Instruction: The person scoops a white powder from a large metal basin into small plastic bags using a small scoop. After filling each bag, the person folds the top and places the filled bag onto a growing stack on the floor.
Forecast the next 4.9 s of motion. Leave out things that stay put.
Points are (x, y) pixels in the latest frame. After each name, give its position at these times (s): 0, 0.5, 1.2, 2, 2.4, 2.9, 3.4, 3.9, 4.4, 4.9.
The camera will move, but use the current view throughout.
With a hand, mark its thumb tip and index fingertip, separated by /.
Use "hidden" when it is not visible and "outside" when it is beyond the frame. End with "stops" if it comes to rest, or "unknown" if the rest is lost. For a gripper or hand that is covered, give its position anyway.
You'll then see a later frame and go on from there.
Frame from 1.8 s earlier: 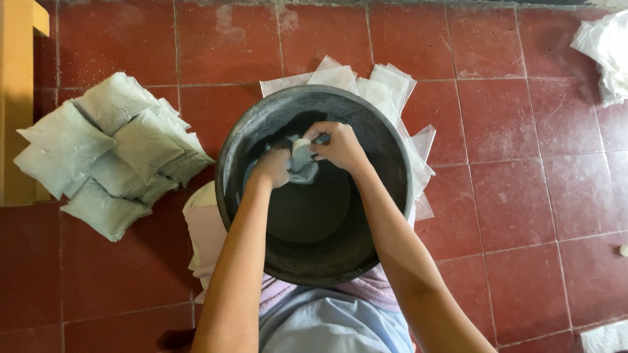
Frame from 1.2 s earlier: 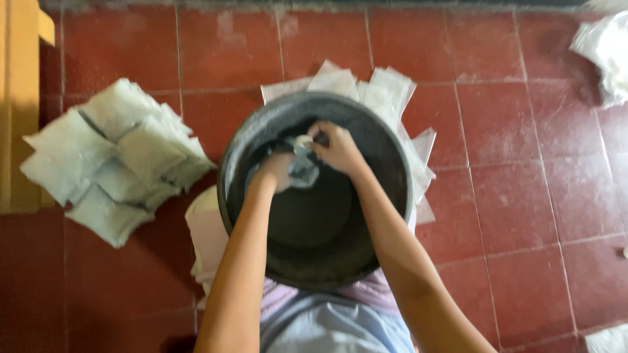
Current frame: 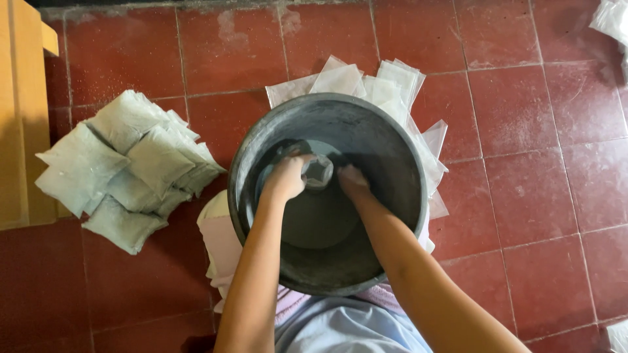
small white scoop: hidden hidden (304, 231) (325, 158) (320, 152) (316, 187) (313, 215) (310, 238) (316, 193) (320, 165)
right hand: (340, 171)/(345, 174) (325, 201)/(322, 197) (310, 231)/(300, 227) (335, 153)/(322, 143) (328, 149)/(320, 141) (342, 166)/(342, 169) (328, 210)/(330, 207) (314, 232)/(309, 234) (324, 187)/(314, 180) (329, 157)/(325, 149)

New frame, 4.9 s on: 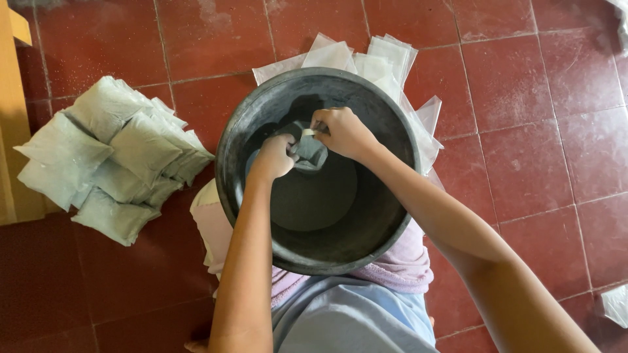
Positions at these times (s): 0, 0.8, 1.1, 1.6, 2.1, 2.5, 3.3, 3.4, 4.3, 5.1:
small white scoop: (308, 143) hidden hidden hidden (295, 192) (309, 149) (327, 131) hidden hidden (302, 166)
small clear plastic bag of powder: (309, 158) (309, 151) (306, 154) (308, 156) (302, 148) (308, 163) (306, 157) (306, 156) (307, 156) (296, 146)
left hand: (291, 159)/(295, 142) (292, 149)/(293, 145) (292, 150)/(292, 147) (292, 151)/(293, 147) (293, 146)/(291, 142) (289, 148)/(289, 142) stops
right hand: (317, 134)/(313, 127) (332, 169)/(333, 168) (326, 190)/(325, 184) (302, 204)/(297, 202) (300, 183)/(291, 174) (317, 144)/(312, 135) (336, 132)/(332, 126) (336, 140)/(336, 142) (308, 201)/(302, 194) (310, 161)/(299, 146)

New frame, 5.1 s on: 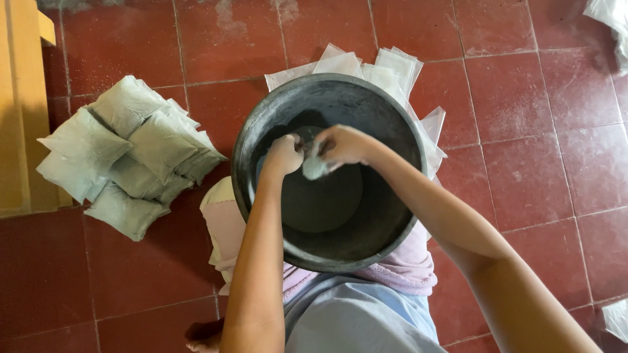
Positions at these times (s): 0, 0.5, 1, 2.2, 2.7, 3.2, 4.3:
small white scoop: (314, 167) (317, 145) hidden (298, 213) (317, 151) (315, 143) (349, 184)
small clear plastic bag of powder: (308, 148) (317, 162) (315, 158) (317, 159) (316, 164) (313, 163) (324, 164)
right hand: (322, 162)/(311, 147) (326, 137)/(320, 125) (345, 134)/(340, 131) (305, 209)/(302, 208) (326, 146)/(323, 139) (332, 146)/(330, 144) (351, 142)/(348, 139)

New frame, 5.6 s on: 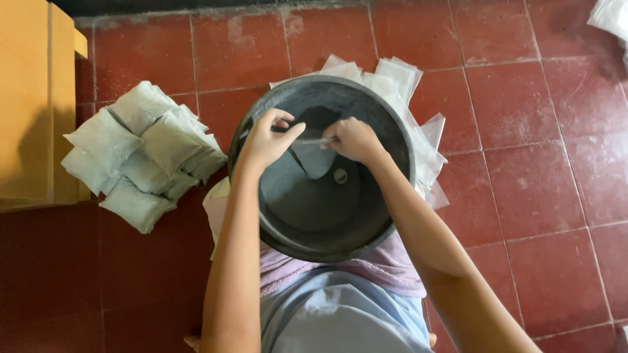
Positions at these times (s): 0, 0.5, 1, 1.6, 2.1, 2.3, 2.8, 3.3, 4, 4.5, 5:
small clear plastic bag of powder: (315, 157) (319, 125) (333, 102) (315, 130) (295, 157) (294, 170) (297, 172) (303, 202) (295, 204) (320, 190) (246, 157)
left hand: (303, 133)/(292, 122) (339, 170)/(321, 131) (343, 163)/(332, 127) (298, 124)/(297, 143) (271, 144)/(273, 133) (278, 152)/(280, 161) (280, 165)/(287, 161) (284, 179)/(285, 186) (272, 194)/(263, 201) (272, 168)/(285, 175) (166, 172)/(180, 178)
right hand: (329, 141)/(324, 139) (339, 103)/(331, 103) (365, 50)/(363, 51) (328, 119)/(330, 136) (314, 148)/(300, 146) (301, 168)/(300, 160) (308, 161)/(305, 162) (310, 177)/(304, 184) (291, 238)/(289, 201) (313, 204)/(307, 187) (196, 151)/(213, 140)

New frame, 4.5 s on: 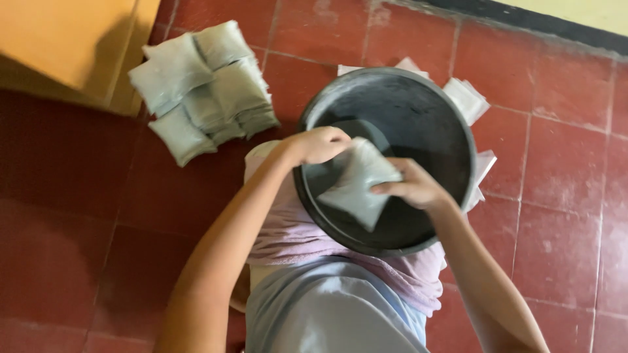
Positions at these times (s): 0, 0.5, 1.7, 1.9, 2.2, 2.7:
small clear plastic bag of powder: (360, 184) (305, 128) (213, 54) (216, 52) (229, 55) (229, 55)
left hand: (342, 145)/(348, 157) (258, 112)/(261, 123) (189, 35)/(175, 19) (204, 51)/(188, 38) (270, 27)/(265, 16) (541, 128)/(532, 131)
right hand: (370, 193)/(367, 175) (285, 103)/(301, 98) (201, 25)/(197, 2) (210, 29)/(209, 4) (293, 16)/outside (531, 135)/(532, 132)

